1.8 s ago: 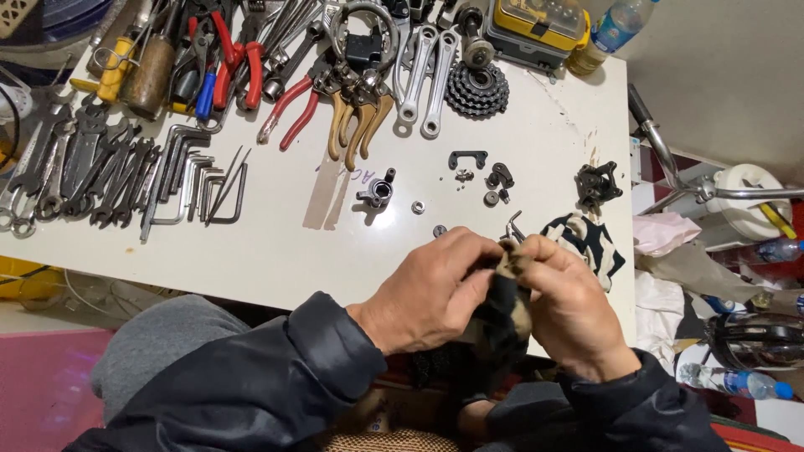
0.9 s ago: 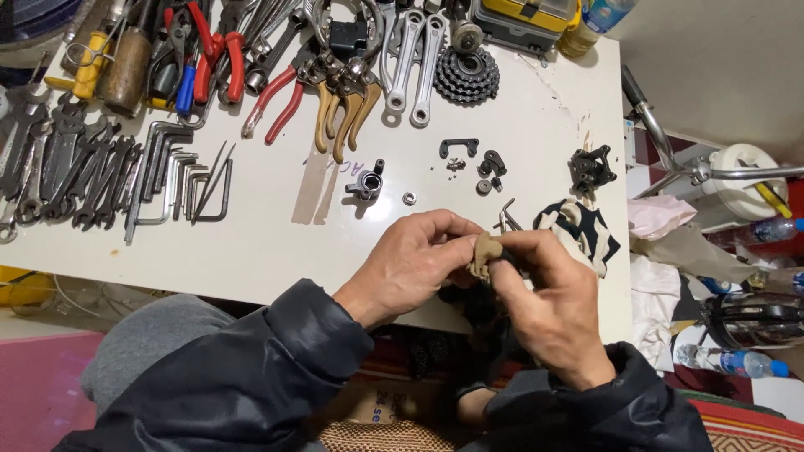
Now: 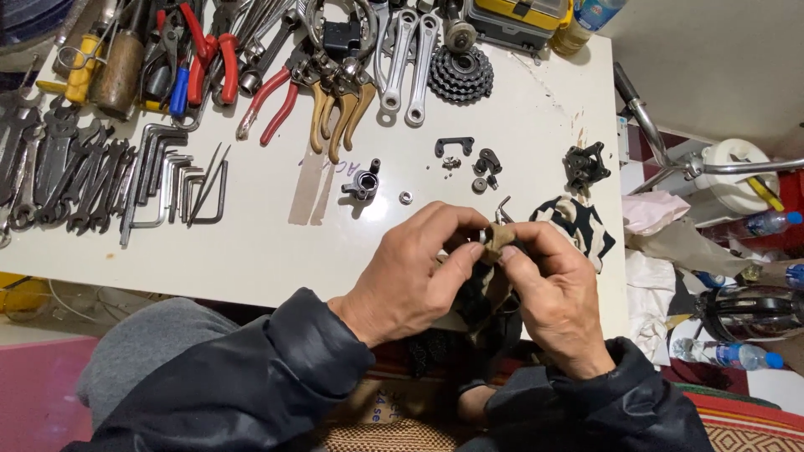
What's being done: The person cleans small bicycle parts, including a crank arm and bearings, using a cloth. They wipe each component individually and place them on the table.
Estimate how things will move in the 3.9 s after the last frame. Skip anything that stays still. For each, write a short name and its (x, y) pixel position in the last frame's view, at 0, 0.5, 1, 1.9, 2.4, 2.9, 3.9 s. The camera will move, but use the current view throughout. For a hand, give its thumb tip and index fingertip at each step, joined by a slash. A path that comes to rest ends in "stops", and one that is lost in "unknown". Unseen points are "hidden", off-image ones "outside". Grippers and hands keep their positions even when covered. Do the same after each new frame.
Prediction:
black and tan cloth: (490, 284) (491, 283) (495, 288) (493, 275) (494, 291) (492, 299) (491, 302)
small silver flanged metal pin: (482, 236) (484, 241) (486, 245) (483, 231) (480, 245) (472, 251) (474, 257)
left hand: (473, 248)/(481, 226) (481, 253)/(491, 225) (482, 256)/(487, 234) (472, 238)/(470, 222) (475, 230)/(482, 246) (474, 233)/(476, 243) (477, 236)/(478, 248)
right hand: (505, 249)/(493, 241) (510, 248)/(504, 245) (511, 248)/(507, 246) (529, 236)/(523, 210) (502, 250)/(496, 227) (492, 254)/(485, 248) (490, 263)/(485, 253)

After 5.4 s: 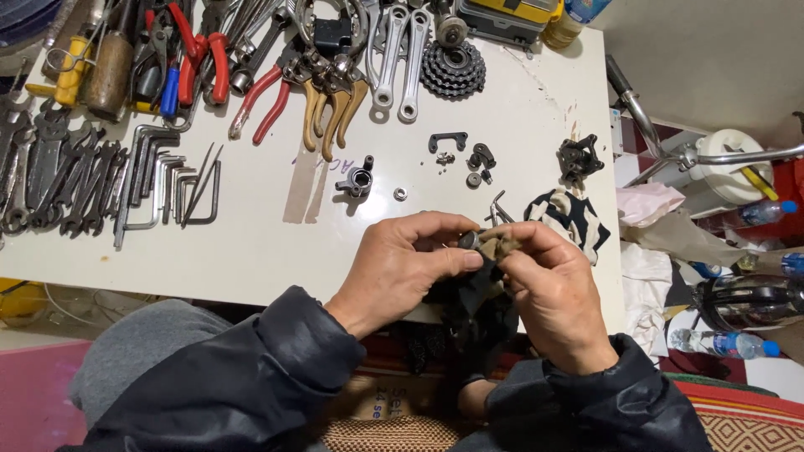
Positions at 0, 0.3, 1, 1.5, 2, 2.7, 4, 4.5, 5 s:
small silver flanged metal pin: (469, 241) (474, 249) (476, 244) (474, 240) (484, 246) (478, 241) (476, 230) (477, 245) (477, 240)
right hand: (498, 261)/(487, 235) (496, 262)/(490, 243) (499, 251)/(494, 248) (499, 260)/(492, 245) (508, 253)/(497, 243) (502, 257)/(493, 251) (512, 241)/(509, 215) (502, 253)/(493, 244) (497, 258)/(491, 243)

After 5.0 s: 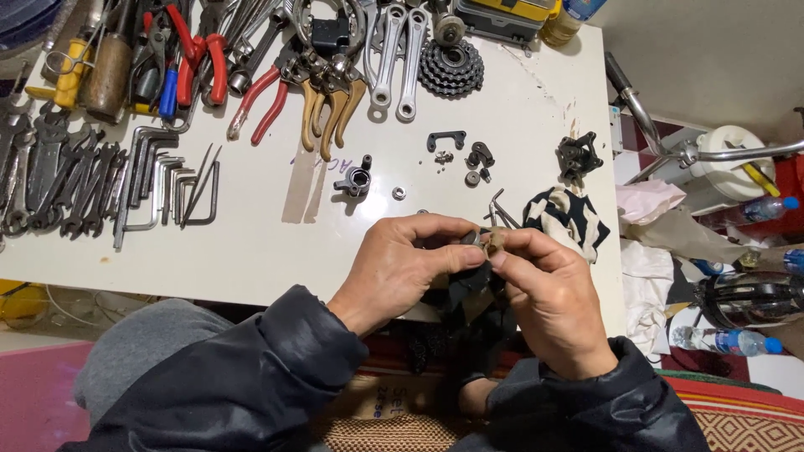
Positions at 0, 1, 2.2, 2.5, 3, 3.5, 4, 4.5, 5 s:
black and tan cloth: (475, 291) (485, 269) (478, 286) (479, 287) (483, 293) (483, 307) (484, 292) (487, 299) (483, 303)
small silver flanged metal pin: (474, 239) (455, 228) (476, 237) (475, 243) (473, 251) (477, 252) (480, 253) (484, 254) hidden
left hand: (481, 257)/(476, 233) (461, 234)/(473, 215) (468, 245)/(473, 245) (468, 242)/(469, 254) (471, 259)/(472, 255) (479, 265)/(463, 296) (456, 267)/(457, 280) (481, 252)/(463, 282) (469, 258)/(470, 279)
right hand: (494, 256)/(489, 242) (516, 236)/(514, 214) (497, 250)/(498, 231) (501, 245)/(486, 231) (497, 256)/(488, 240) (491, 273)/(484, 263) (497, 257)/(494, 258) (515, 259)/(507, 249) (495, 261)/(483, 241)

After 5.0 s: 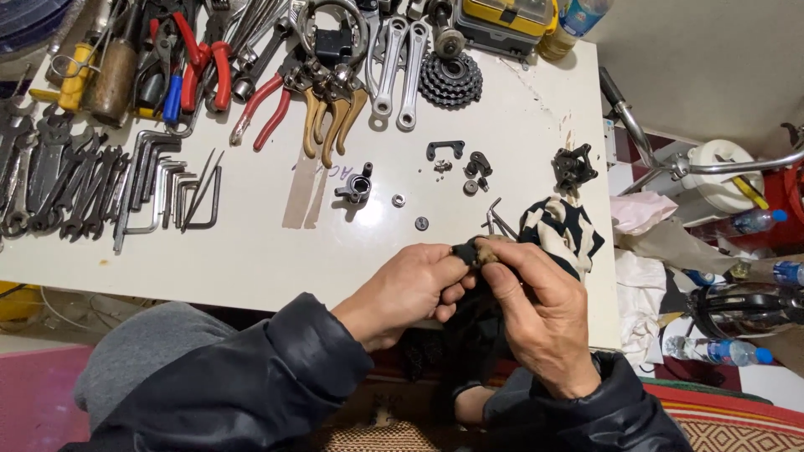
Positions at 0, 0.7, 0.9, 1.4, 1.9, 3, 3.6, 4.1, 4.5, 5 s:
left hand: (466, 264)/(468, 284) (466, 265)/(457, 292) (485, 273)/(455, 289) (471, 254)/(447, 278) (485, 271)/(466, 284) (474, 259)/(459, 275) (478, 278)/(456, 283) (473, 267)/(459, 271) (479, 269)/(468, 265) (481, 281)/(468, 282)
right hand: (492, 266)/(480, 246) (490, 273)/(488, 266) (493, 262)/(497, 262) (496, 272)/(495, 256) (501, 251)/(501, 246) (498, 263)/(497, 250) (493, 252)/(492, 249) (493, 266)/(485, 252) (508, 252)/(505, 249) (497, 259)/(499, 262)

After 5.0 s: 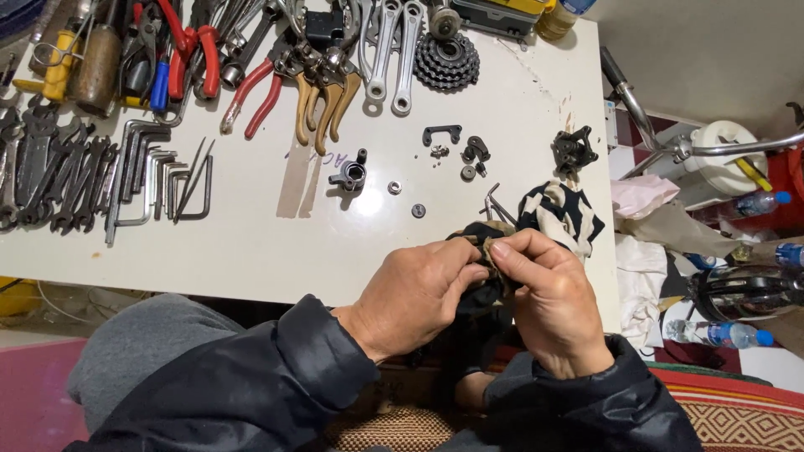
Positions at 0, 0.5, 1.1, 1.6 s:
small silver flanged metal pin: hidden (476, 254) (487, 268) hidden
left hand: (480, 272)/(467, 273) (475, 261)/(476, 250) (480, 268)/(476, 270) (475, 261)/(476, 260)
right hand: (497, 248)/(499, 252) (506, 250)/(496, 244) (495, 242)/(495, 236) (492, 248)/(486, 241)

